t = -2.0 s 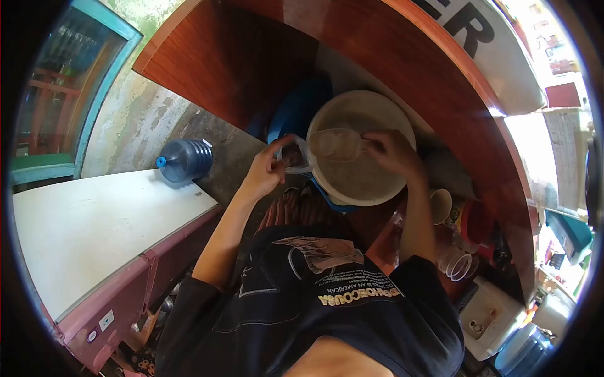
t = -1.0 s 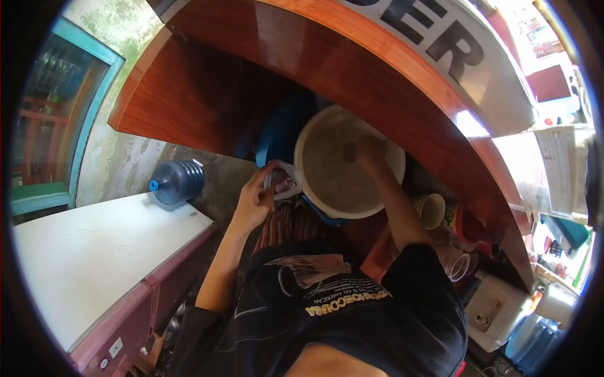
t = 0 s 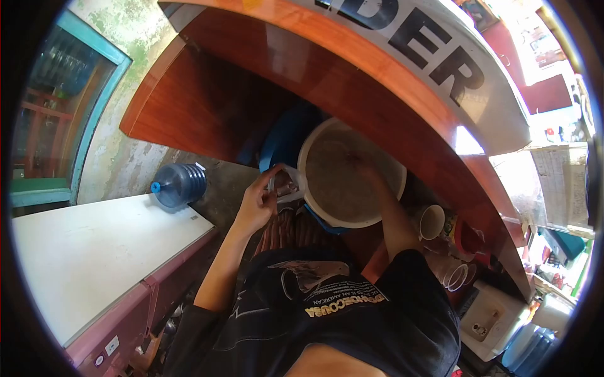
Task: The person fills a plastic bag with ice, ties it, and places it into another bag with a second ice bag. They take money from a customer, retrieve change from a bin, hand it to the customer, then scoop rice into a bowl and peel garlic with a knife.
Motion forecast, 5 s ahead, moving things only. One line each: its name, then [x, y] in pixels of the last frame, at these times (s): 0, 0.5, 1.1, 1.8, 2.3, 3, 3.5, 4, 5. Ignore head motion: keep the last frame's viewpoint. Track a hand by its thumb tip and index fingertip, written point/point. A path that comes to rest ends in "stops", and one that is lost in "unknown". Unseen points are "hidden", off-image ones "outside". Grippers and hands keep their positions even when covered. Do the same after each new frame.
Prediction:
translucent ice scoop: [340, 153] [317, 180] [347, 162] hidden hidden hidden hidden hidden hidden
small clear bag of iced drink: [288, 185] [286, 182] [290, 183] [301, 284] [383, 349] [391, 335] [394, 324] [398, 347] [385, 316]
left hand: [270, 198]/[280, 168] [275, 194]/[285, 162] [271, 196]/[286, 166] [313, 272]/[334, 253] [410, 358]/[415, 353] [395, 323]/[396, 323] [385, 329]/[385, 327] [396, 336]/[405, 340] [380, 317]/[383, 315]
right hand: [350, 158]/[350, 153] [349, 180]/[347, 174] [363, 167]/[365, 158] [327, 287]/[325, 280] [389, 343]/[404, 330] [389, 348]/[393, 345] [382, 342]/[384, 339] [405, 345]/[409, 344] [380, 320]/[375, 318]

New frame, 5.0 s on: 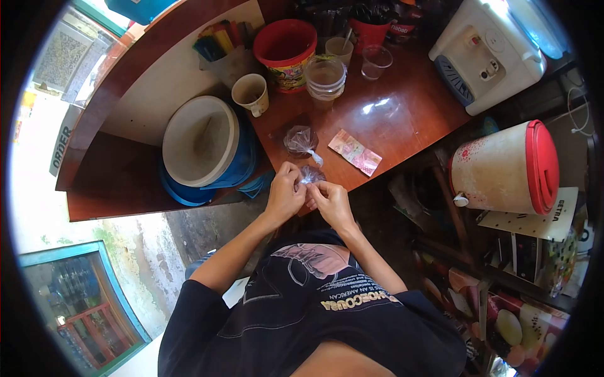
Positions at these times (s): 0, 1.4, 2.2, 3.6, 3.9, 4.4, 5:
small clear bag of iced drink: [311, 179] [314, 177] [315, 177] [325, 177] [324, 180] [326, 182] [327, 166]
pink 100,000 rupiah banknote: [355, 153] [355, 153] [355, 153] [355, 153] [355, 153] [355, 153] [363, 137]
left hand: [302, 185]/[300, 181] [311, 182]/[312, 182] [311, 170]/[313, 167] [324, 165]/[326, 160] [325, 166]/[327, 159] [324, 172]/[328, 163] [328, 144]/[332, 147]
right hand: [309, 188]/[308, 191] [315, 188]/[320, 186] [318, 175]/[324, 174] [333, 165]/[332, 170] [327, 164]/[333, 166] [332, 165]/[334, 169] [368, 144]/[373, 129]

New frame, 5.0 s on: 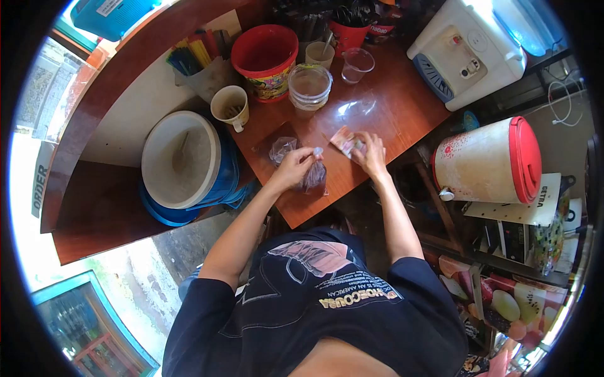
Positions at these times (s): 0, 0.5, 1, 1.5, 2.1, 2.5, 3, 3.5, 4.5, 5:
small clear bag of iced drink: [314, 175] [316, 169] [312, 168] [312, 168] [312, 168] [312, 168] [312, 168] [308, 171] [314, 193] [330, 200]
translucent white carrier bag: hidden hidden hidden [429, 54] [339, 182] [290, 219] [301, 235] [290, 239] [322, 199] [322, 189]
pink 100,000 rupiah banknote: [349, 144] [365, 144] stops
left hand: [317, 156]/[321, 159] [318, 151]/[316, 138] [303, 162]/[306, 150] [434, 54]/[428, 46] [336, 190]/[324, 166] [275, 228]/[275, 228] [273, 227]/[274, 209] [266, 234]/[270, 232] [295, 188]/[290, 163] [302, 206]/[305, 172]
right hand: [355, 151]/[358, 135] outside unknown

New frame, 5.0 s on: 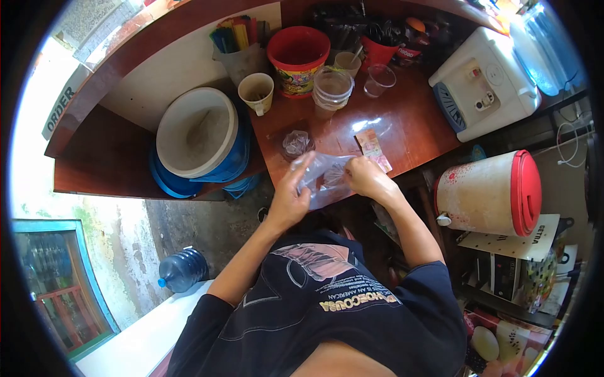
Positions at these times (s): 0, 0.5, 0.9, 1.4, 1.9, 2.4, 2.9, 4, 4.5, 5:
small clear bag of iced drink: [331, 179] [331, 179] [331, 179] [328, 167] [324, 154] [320, 143] [308, 134] [318, 136] [327, 144] hidden
small clear bag of iced drink: [295, 143] [294, 143] [290, 131] [326, 164] [317, 175] [301, 143] [286, 135] [292, 136] [301, 136] hidden
translucent white carrier bag: [326, 179] [336, 186] [330, 186] [328, 187] [330, 174] [323, 143] [320, 139] [313, 140] [309, 142] [309, 142]
pink 100,000 rupiah banknote: [374, 152] [374, 152] [374, 152] [374, 152] [374, 152] hidden hidden hidden [372, 146] [384, 235]
red drinking straws: hidden hidden hidden hidden hidden hidden hidden [317, 120] [311, 148] [311, 148]
left hand: [304, 189]/[313, 156] [319, 197]/[331, 163] [303, 200]/[309, 170] [303, 188]/[306, 165] [300, 171]/[313, 142] [287, 149]/[299, 117] [278, 142]/[282, 109] [283, 141]/[286, 108] [297, 135]/[280, 96] [281, 210]/[287, 192]
right hand: [347, 172]/[351, 172] [305, 157]/[317, 156] [299, 125]/[298, 130] [346, 170]/[346, 173] [320, 182]/[322, 171] [334, 160]/[334, 124] [249, 17]/[253, 3] [328, 126]/[324, 108] [377, 152]/[389, 142] [379, 232]/[379, 230]

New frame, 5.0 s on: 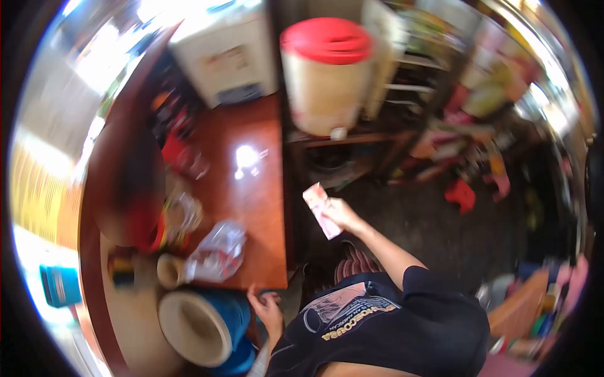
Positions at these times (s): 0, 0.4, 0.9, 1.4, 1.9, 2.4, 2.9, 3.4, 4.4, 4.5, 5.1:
pink 100,000 rupiah banknote: [322, 210] [425, 245] [493, 200] [528, 130] [531, 94] [544, 83] [538, 77] [540, 79] stops
pink plastic cash bin: hidden hidden hidden [546, 71] [546, 71] [537, 59] [544, 65] [541, 62] stops
bunch of blue and mixed banknotes: hidden hidden hidden hidden hidden hidden [545, 70] [540, 69] [536, 63] [537, 62] [540, 52]
left hand: [268, 294]/[254, 284] [397, 250]/[398, 248] [501, 192]/[499, 199] [536, 130]/[535, 133] [541, 104]/[538, 99] [551, 89]/[551, 87] [545, 78]/[543, 73] [545, 78]/[545, 78] stops
right hand: [321, 211]/[321, 209] [426, 246]/[423, 243] [505, 224]/[501, 224] [534, 175]/[532, 175] [544, 133]/[542, 132] [540, 61]/[542, 57] [548, 83]/[549, 81] [541, 65]/[541, 62] [534, 57]/[533, 55] [535, 57]/[533, 54] [542, 49]/[539, 47]

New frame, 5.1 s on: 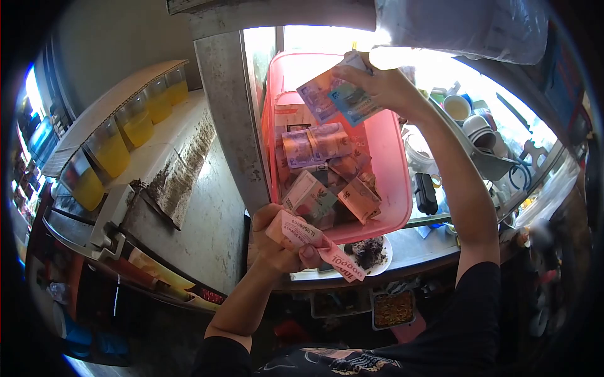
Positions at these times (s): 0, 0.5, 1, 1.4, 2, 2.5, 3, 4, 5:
pink 100,000 rupiah banknote: [312, 242] [311, 243] [311, 244] [313, 243] [313, 241] [352, 165] [339, 80] hidden hidden
pink plastic cash bin: [337, 148] [338, 149] [337, 151] [339, 150] [338, 150] [363, 175] [344, 139] [344, 139] hidden
bunch of blue and mixed banknotes: [343, 95] [363, 183] [346, 136] [359, 122] [365, 198] [389, 102] [430, 109] [219, 376] [90, 345]
left hand: [310, 242]/[315, 236] [305, 248]/[305, 230] [310, 247]/[303, 229] [308, 247]/[309, 231] [297, 237]/[302, 227] [344, 158]/[328, 173] [328, 64]/[309, 77] outside/[204, 362] [89, 347]/[89, 344]
right hand: [338, 73]/[343, 76] [328, 155]/[329, 147] [330, 126]/[335, 117] [347, 99]/[343, 100] [333, 188]/[335, 176] [383, 77]/[374, 75] [453, 106]/[434, 100] [201, 371]/[201, 360] [73, 336]/[76, 338]

